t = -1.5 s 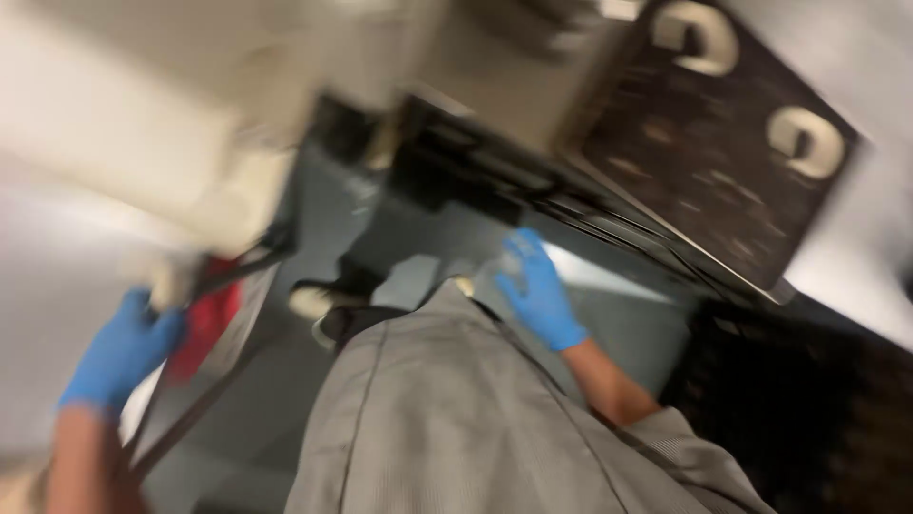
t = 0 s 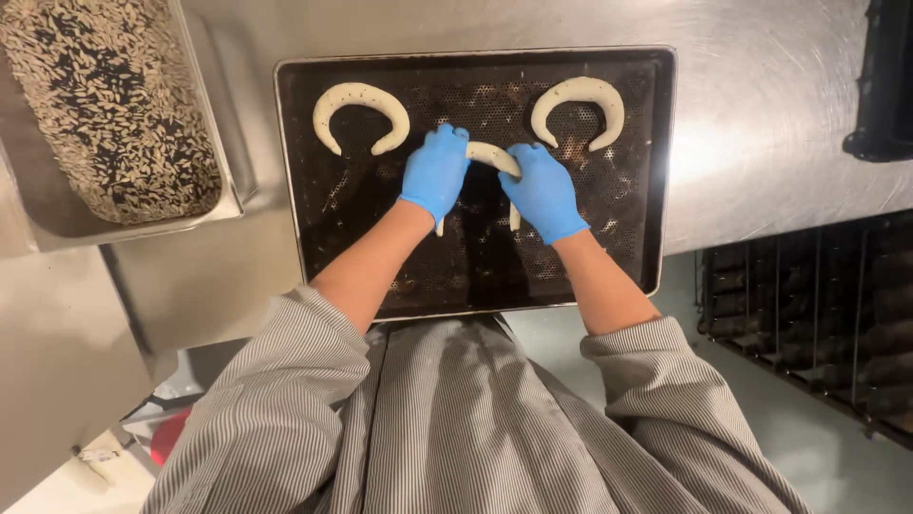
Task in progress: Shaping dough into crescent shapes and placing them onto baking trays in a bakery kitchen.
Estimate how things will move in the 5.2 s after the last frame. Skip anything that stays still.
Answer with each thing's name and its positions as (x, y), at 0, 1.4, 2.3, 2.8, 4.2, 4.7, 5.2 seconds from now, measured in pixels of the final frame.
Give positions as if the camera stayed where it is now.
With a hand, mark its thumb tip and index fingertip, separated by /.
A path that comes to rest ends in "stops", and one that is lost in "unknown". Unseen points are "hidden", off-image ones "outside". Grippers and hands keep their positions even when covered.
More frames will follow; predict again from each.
seeded dough crescent: (482, 153) (477, 156) (364, 217) stops
left hand: (463, 157)/(457, 145) (452, 175)/(456, 134) outside outside outside outside outside
right hand: (505, 176)/(510, 161) (493, 171)/(497, 145) (177, 513)/(175, 504) outside outside outside unknown

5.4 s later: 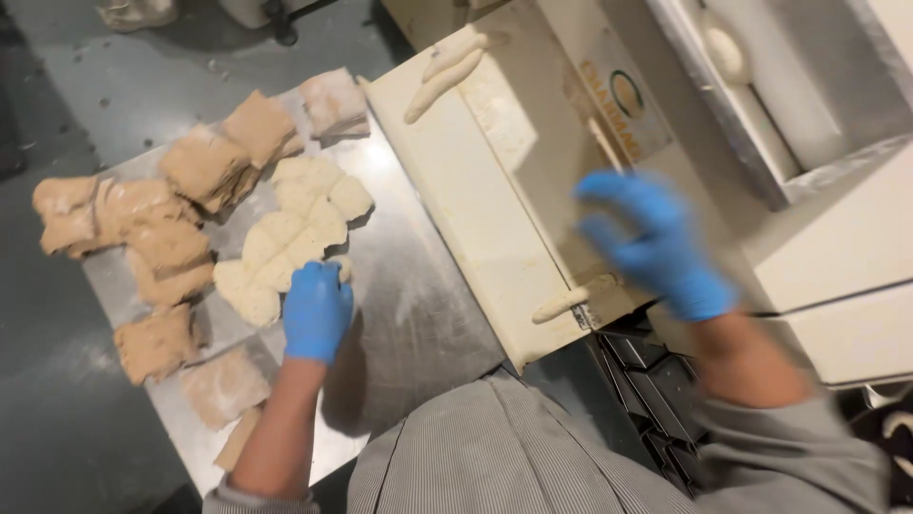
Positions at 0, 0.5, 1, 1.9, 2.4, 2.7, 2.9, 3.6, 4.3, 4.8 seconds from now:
seeded dough log: (442, 86) (442, 86) (442, 86) (442, 86) (442, 86) (442, 86) (442, 86) (455, 62) (581, 117) (566, 130)
seeded dough piece: (335, 270) (474, 319) (730, 12) hidden hidden hidden hidden hidden hidden hidden
seeded dough piece: (258, 304) (258, 304) (260, 295) (423, 346) (517, 254) (744, 25) hidden hidden hidden hidden
left hand: (346, 280)/(341, 271) (467, 321)/(458, 290) (292, 295)/(233, 288) (439, 362)/(427, 322) (414, 287)/(412, 257) (364, 288)/(356, 292) (365, 286)/(357, 296) (370, 283)/(360, 291) stops
right hand: (592, 209)/(595, 182) (464, 332)/(455, 290) (726, 47)/(719, 14) (427, 383)/(411, 341) (521, 275)/(514, 242) (741, 58)/(769, 25) (639, 71)/(647, 28) (433, 107)/(434, 105) (612, 144)/(606, 138) (613, 133)/(632, 129)

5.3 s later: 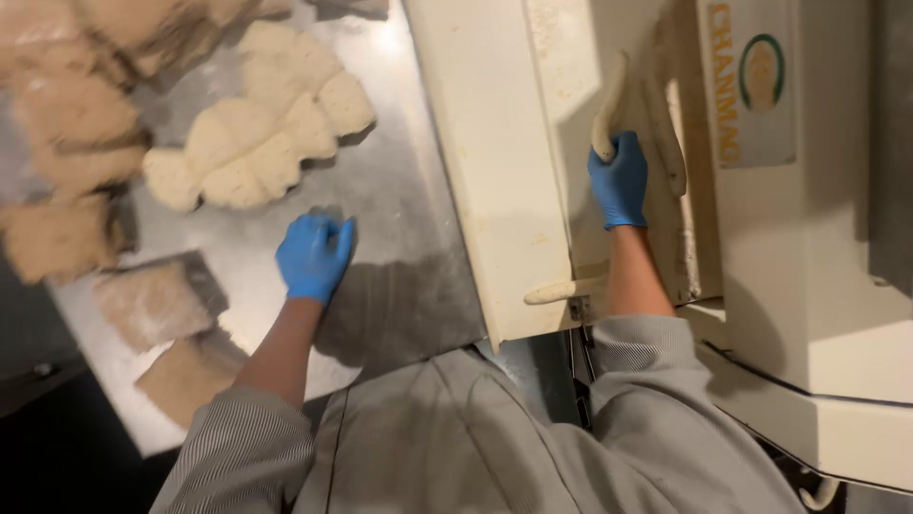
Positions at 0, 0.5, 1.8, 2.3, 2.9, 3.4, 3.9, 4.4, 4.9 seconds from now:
seeded dough log: (609, 111) (345, 279) (376, 351) (322, 242) (338, 261) (350, 312) (351, 311) (317, 250) (342, 270)
left hand: (348, 223)/(334, 233) (324, 298)/(311, 259) (355, 397)/(332, 355) (329, 242)/(318, 224) (328, 289)/(284, 248) (327, 357)/(279, 315) (317, 345)/(241, 316) (300, 320)/(244, 289) (342, 312)/(308, 264)
right hand: (606, 145)/(627, 141) (374, 293)/(379, 256) (408, 354)/(403, 306) (323, 206)/(310, 173) (367, 247)/(371, 194) (406, 316)/(403, 263) (416, 307)/(420, 251) (364, 197)/(371, 146) (378, 271)/(374, 258)

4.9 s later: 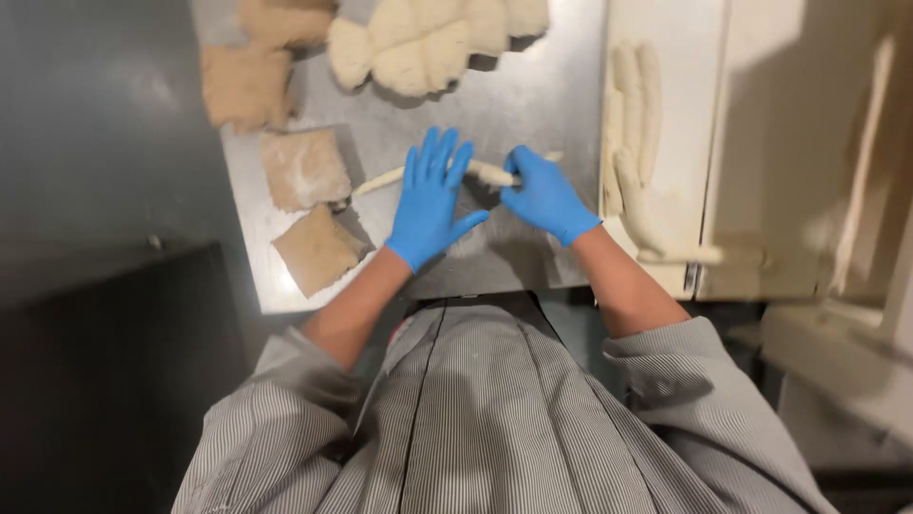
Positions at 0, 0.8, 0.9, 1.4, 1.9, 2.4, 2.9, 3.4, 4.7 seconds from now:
seeded dough log: (482, 171) outside outside outside outside outside outside outside hidden
left hand: (469, 215)/(455, 156) outside outside outside outside outside outside outside (530, 365)/(524, 346)
right hand: (513, 183)/(515, 168) outside outside outside outside outside outside outside (673, 239)/(670, 226)

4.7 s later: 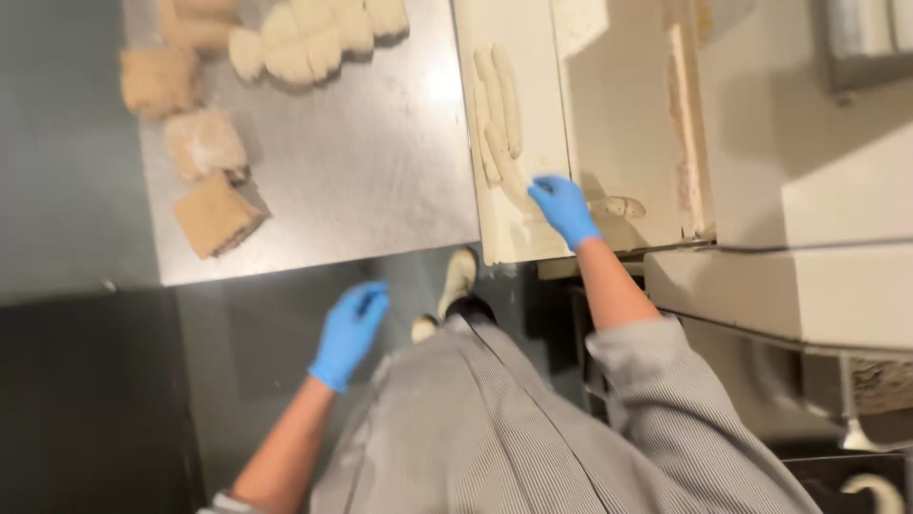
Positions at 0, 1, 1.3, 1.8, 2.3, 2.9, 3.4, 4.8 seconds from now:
seeded dough piece: (509, 171) (579, 101) (580, 91) (583, 73) (586, 55) (357, 125) (368, 196) (357, 172)
square brown dough slab: (218, 214) (218, 214) (218, 214) (213, 237) (220, 208) (189, 189) stops
left hand: (385, 302)/(384, 289) (283, 164)/(242, 140) (254, 180)/(197, 162) (177, 222)/(164, 230) (208, 192)/(190, 198) (333, 76)/(321, 66) (371, 213)/(363, 171) (323, 181)/(275, 139)
right hand: (528, 191)/(529, 185) (614, 117)/(625, 115) (641, 110)/(679, 101) (667, 75)/(704, 68) (573, 63)/(599, 55) (372, 68)/(378, 62) (375, 218)/(373, 171) (402, 172)/(411, 119)

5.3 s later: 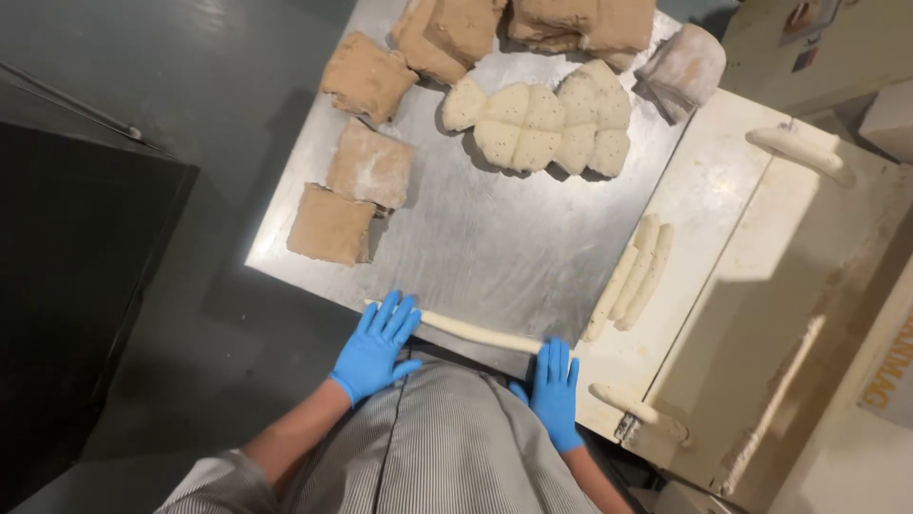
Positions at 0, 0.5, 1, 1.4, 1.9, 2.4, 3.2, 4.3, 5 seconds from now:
seeded dough piece: (475, 333) (490, 263) (480, 317) (519, 263) (519, 330) outside outside outside outside
left hand: (421, 347)/(418, 292) (451, 266)/(450, 208) (439, 319)/(446, 264) (480, 268)/(485, 226) (505, 371)/(506, 355) outside outside outside outside
right hand: (513, 366)/(548, 326) (555, 259)/(600, 228) (525, 319)/(560, 278) (606, 250)/(649, 237) outside outside outside outside outside

